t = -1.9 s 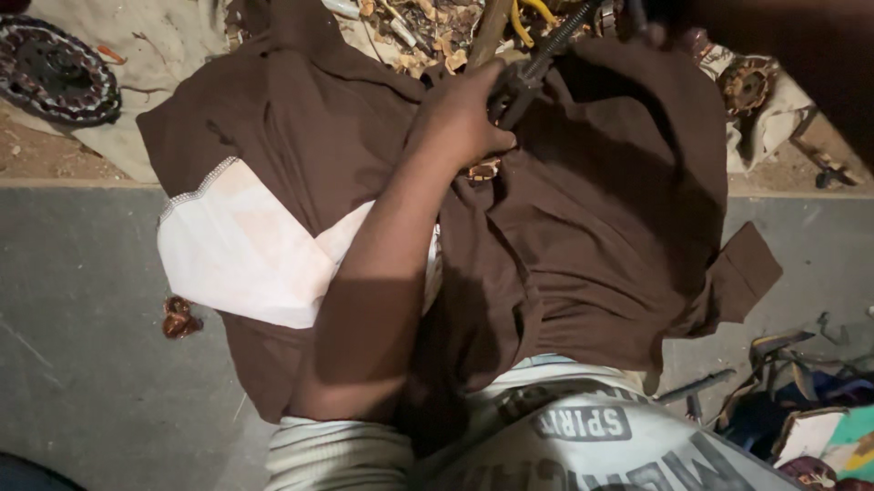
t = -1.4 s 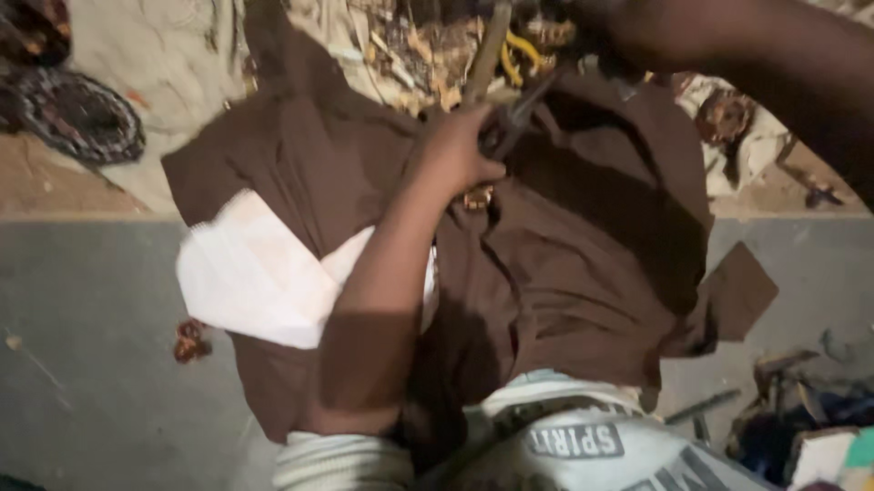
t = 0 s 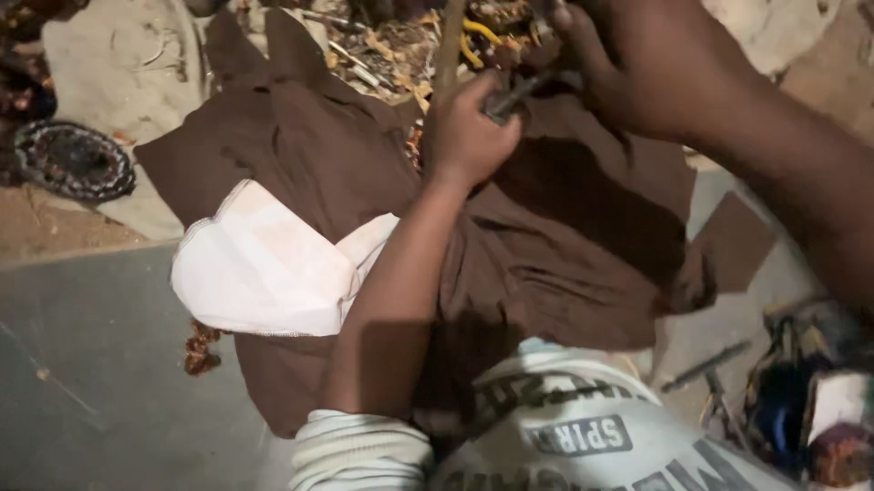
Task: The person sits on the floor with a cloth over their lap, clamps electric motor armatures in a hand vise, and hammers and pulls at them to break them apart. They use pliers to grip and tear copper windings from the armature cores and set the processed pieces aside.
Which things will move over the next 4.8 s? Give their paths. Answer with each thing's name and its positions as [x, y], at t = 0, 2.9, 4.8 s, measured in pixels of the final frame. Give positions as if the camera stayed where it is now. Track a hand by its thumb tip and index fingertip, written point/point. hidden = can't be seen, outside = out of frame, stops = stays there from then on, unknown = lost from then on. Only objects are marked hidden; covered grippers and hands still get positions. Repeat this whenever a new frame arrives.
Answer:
left hand: [519, 116]/[506, 83] [506, 136]/[476, 92] [473, 163]/[469, 84]
right hand: [565, 42]/[564, 15] [582, 32]/[549, 18] [564, 54]/[565, 44]

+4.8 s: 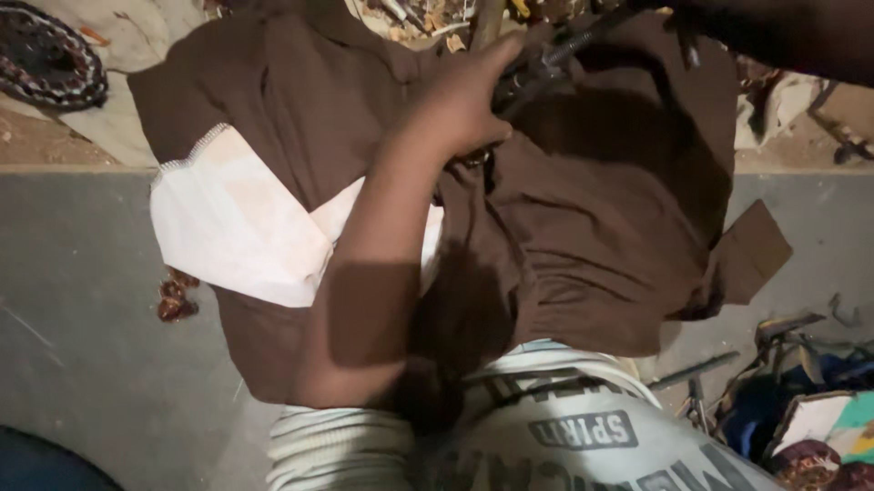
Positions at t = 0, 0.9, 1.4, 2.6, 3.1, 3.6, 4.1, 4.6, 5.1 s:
metal screw puller (hand vise) with T-handle: [549, 65] [551, 57] [555, 64] [560, 52] [560, 43] [562, 59] [576, 30] [557, 50] [566, 58]
left hand: [499, 130]/[512, 36] [507, 129]/[515, 39] [509, 129]/[519, 31] [545, 96]/[536, 55] [547, 88]/[538, 37] [546, 108]/[541, 69] [547, 69]/[519, 38] [537, 101]/[529, 63] [553, 91]/[541, 57]
right hand: [646, 15]/[643, 3] [653, 21]/outside [683, 20]/outside [638, 6]/outside outside [668, 44]/outside outside [691, 13]/outside [631, 16]/outside

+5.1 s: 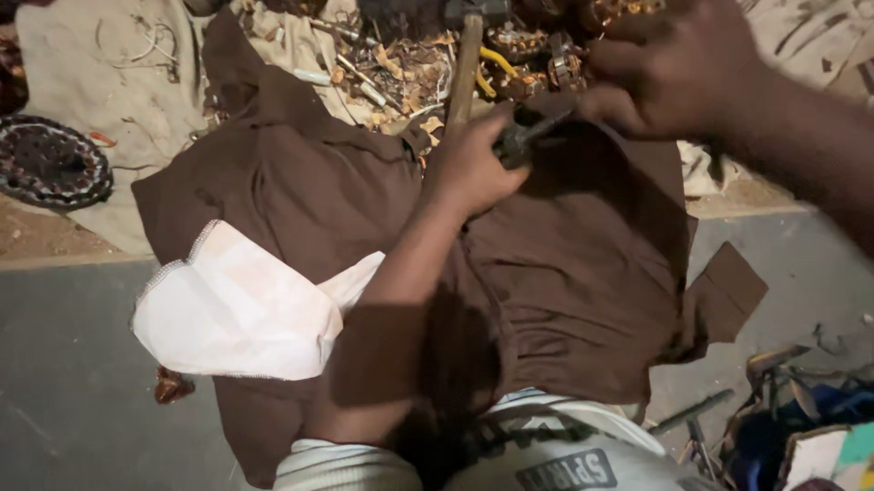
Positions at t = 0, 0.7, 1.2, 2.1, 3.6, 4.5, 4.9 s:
metal screw puller (hand vise) with T-handle: [530, 135] [535, 145] [554, 154] [560, 142] [548, 143] [523, 142] [534, 129]
left hand: [523, 161]/[510, 132] [517, 180]/[515, 129] [532, 174]/[522, 125] [534, 172]/[519, 129] [530, 173]/[518, 120] [513, 180]/[514, 124] [516, 158]/[516, 119]
right hand: [581, 104]/[613, 59] [646, 142]/[622, 103] [632, 128]/[629, 151] [674, 141]/[658, 102] [626, 148]/[622, 96] [671, 155]/[595, 154] [600, 129]/[592, 88]

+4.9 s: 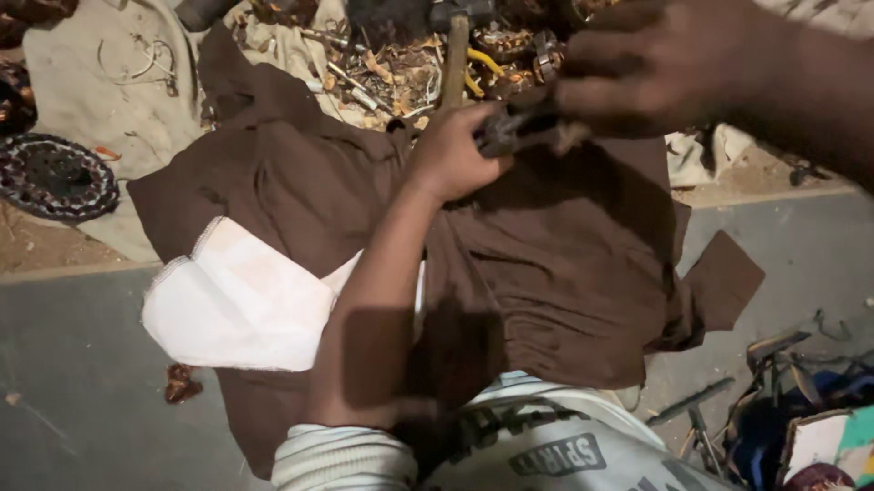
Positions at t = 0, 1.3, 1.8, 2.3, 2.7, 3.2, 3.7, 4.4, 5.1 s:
metal screw puller (hand vise) with T-handle: [519, 127] [534, 170] [540, 162] [534, 123] [524, 153] [518, 148] [530, 143] [551, 142] [541, 152]
left hand: [504, 156]/[504, 118] [513, 198]/[497, 149] [516, 186]/[504, 145] [520, 163]/[498, 120] [510, 182]/[496, 133] [508, 181]/[501, 138] [517, 174]/[500, 130] [528, 166]/[520, 121] [519, 181]/[516, 123]
right hand: [581, 125]/[571, 85] [609, 118]/[575, 150] [626, 209]/[591, 131] [564, 105]/[574, 78] [583, 163]/[581, 69] [567, 141]/[514, 111] [578, 90]/[594, 81] [624, 101]/[614, 107] [647, 115]/[597, 109]

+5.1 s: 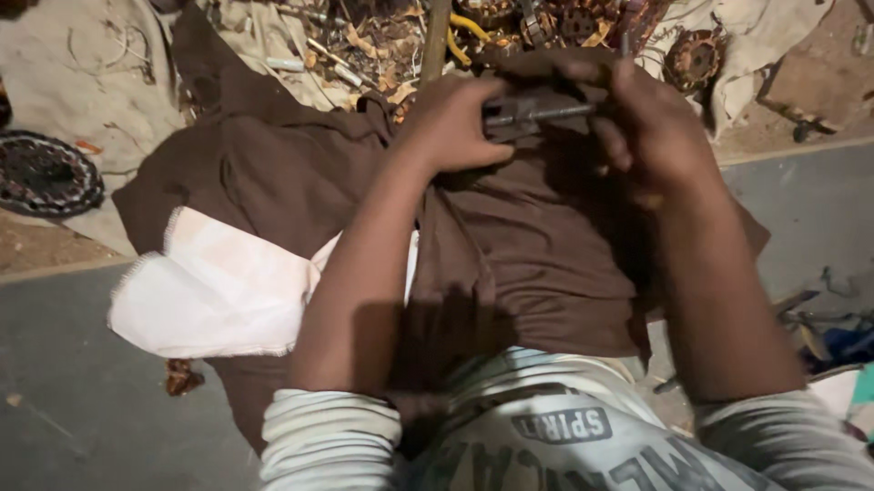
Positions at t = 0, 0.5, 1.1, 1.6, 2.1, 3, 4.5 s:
metal screw puller (hand vise) with T-handle: [533, 116] [467, 53] [408, 157] [371, 127] [360, 129] hidden hidden
copper-wound armature with white face and shaft: hidden hidden hidden hidden [436, 113] hidden [443, 33]
brown cloth: [457, 245] [457, 245] [457, 245] [457, 245] [457, 245] [479, 202] [441, 124]
left hand: [513, 149]/[506, 90] [498, 69]/[448, 20] [363, 21]/[367, 25] [174, 20]/outside [282, 14]/[250, 5] [284, 20]/[280, 28] outside
right hand: [642, 64]/[589, 64] [511, 64]/[467, 36] [428, 201]/[404, 180] [481, 160]/[464, 138] outside [548, 21]/[531, 23] outside

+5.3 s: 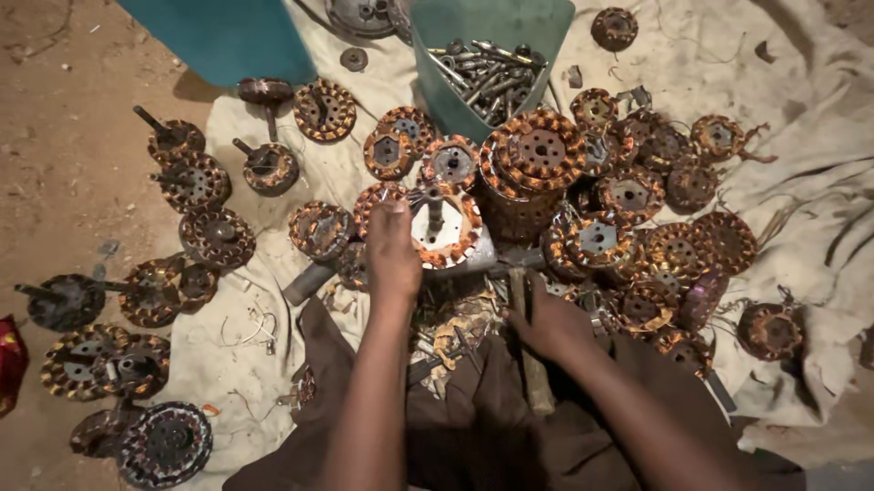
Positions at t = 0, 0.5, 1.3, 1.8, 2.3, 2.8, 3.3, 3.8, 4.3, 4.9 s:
copper-wound armature with white face and shaft: [440, 226] [451, 233] [473, 227] [464, 224] [474, 227] [474, 227] [475, 226] [472, 224] [467, 226] [470, 243]
wooden-handled hammer: [524, 321] [530, 316] [563, 300] [631, 270] [556, 349] [657, 296] [620, 296] [594, 296] [576, 296] [543, 342]
left hand: [401, 205]/[405, 212] [420, 203]/[413, 206] [443, 196]/[441, 213] [433, 197]/[434, 215] [444, 196]/[438, 208] [442, 200]/[437, 213] [442, 200]/[437, 214] [434, 202]/[434, 210] [430, 211]/[426, 216] [442, 207]/[437, 212]
right hand: [510, 317]/[539, 271] [512, 316]/[538, 264] [859, 235]/[852, 145] [630, 268]/[613, 205] [533, 301]/[551, 214] [584, 290]/[604, 173] outside outside [593, 321]/[586, 263] [528, 338]/[538, 262]

